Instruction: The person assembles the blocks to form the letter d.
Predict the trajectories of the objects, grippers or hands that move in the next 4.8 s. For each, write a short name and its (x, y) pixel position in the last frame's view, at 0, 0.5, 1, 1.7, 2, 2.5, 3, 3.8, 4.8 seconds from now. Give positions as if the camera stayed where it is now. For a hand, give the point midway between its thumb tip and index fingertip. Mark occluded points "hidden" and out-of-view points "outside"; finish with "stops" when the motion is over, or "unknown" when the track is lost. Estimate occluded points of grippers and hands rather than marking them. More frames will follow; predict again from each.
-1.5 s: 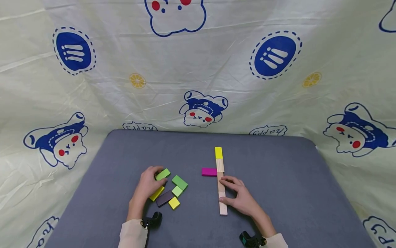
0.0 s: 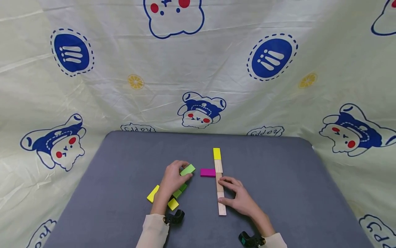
darker green rectangular block: (183, 187) hidden hidden hidden hidden (178, 183) (173, 179) (168, 179) (168, 180)
small light green square block: (177, 194) (177, 194) (177, 194) (177, 194) (177, 194) (177, 194) (174, 194) (160, 194) (159, 195)
left hand: (198, 169) (201, 173) (202, 174) (203, 173) (202, 173) (194, 176) (185, 176) (171, 177) (175, 175)

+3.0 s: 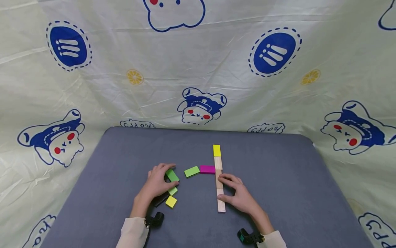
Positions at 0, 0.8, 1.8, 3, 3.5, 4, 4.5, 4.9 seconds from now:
small light green square block: (173, 191) (159, 191) stops
left hand: (185, 173) (171, 174) (175, 172) (179, 177) (179, 172) (180, 173) (182, 176) (185, 176)

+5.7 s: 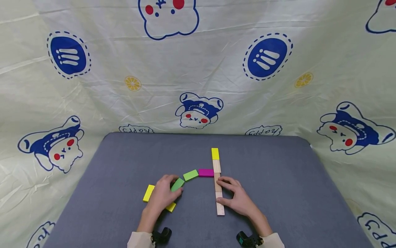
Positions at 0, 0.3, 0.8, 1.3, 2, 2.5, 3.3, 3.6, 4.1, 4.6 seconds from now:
yellow rectangular block: (148, 194) (148, 194) (148, 194) (149, 193) (149, 193) (147, 190) (148, 188) (164, 190) (193, 199) (179, 205)
dark purple rectangular block: (155, 212) (155, 212) (155, 212) (155, 212) (155, 212) (155, 212) (155, 212) (155, 212) (155, 212) (146, 208)
left hand: (187, 182) (187, 182) (188, 182) (182, 179) (161, 191) (154, 188) (159, 186) (175, 189) (202, 198) (189, 204)

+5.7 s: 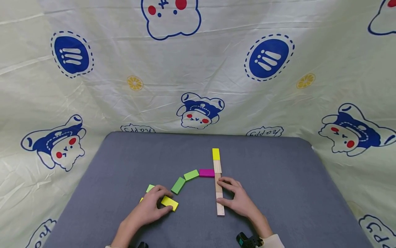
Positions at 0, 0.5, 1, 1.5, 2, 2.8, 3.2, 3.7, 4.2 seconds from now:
yellow rectangular block: (170, 203) (170, 203) (172, 204) (175, 203) (176, 203) (177, 203) stops
left hand: (180, 201) (177, 200) (180, 204) (183, 203) (185, 203) (187, 193) (185, 193) (183, 201) (183, 200)

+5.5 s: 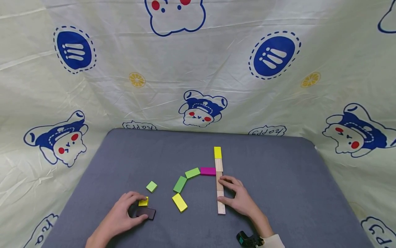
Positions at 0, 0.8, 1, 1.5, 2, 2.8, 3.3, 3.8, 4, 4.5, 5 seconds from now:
dark purple rectangular block: (146, 213) (146, 213) (146, 213) (149, 213) (160, 210) (189, 210) (196, 215) stops
small yellow square block: (143, 202) (148, 193) stops
left hand: (157, 207) (161, 210) (161, 211) (164, 214) (175, 210) (202, 211) (209, 215) (208, 216) (208, 216) (207, 216) (201, 207)

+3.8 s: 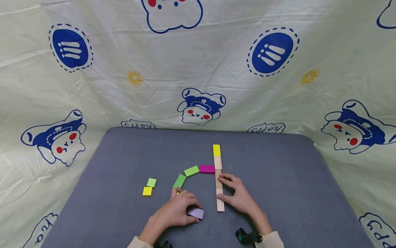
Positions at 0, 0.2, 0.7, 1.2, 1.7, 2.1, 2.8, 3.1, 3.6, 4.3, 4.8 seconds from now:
yellow rectangular block: (178, 194) (178, 194) (178, 194) (178, 194) (181, 202) stops
left hand: (207, 214) (207, 214) (207, 214) (200, 204) (188, 202) (189, 203) (190, 188) (191, 190) (176, 183) (163, 182) (163, 183)

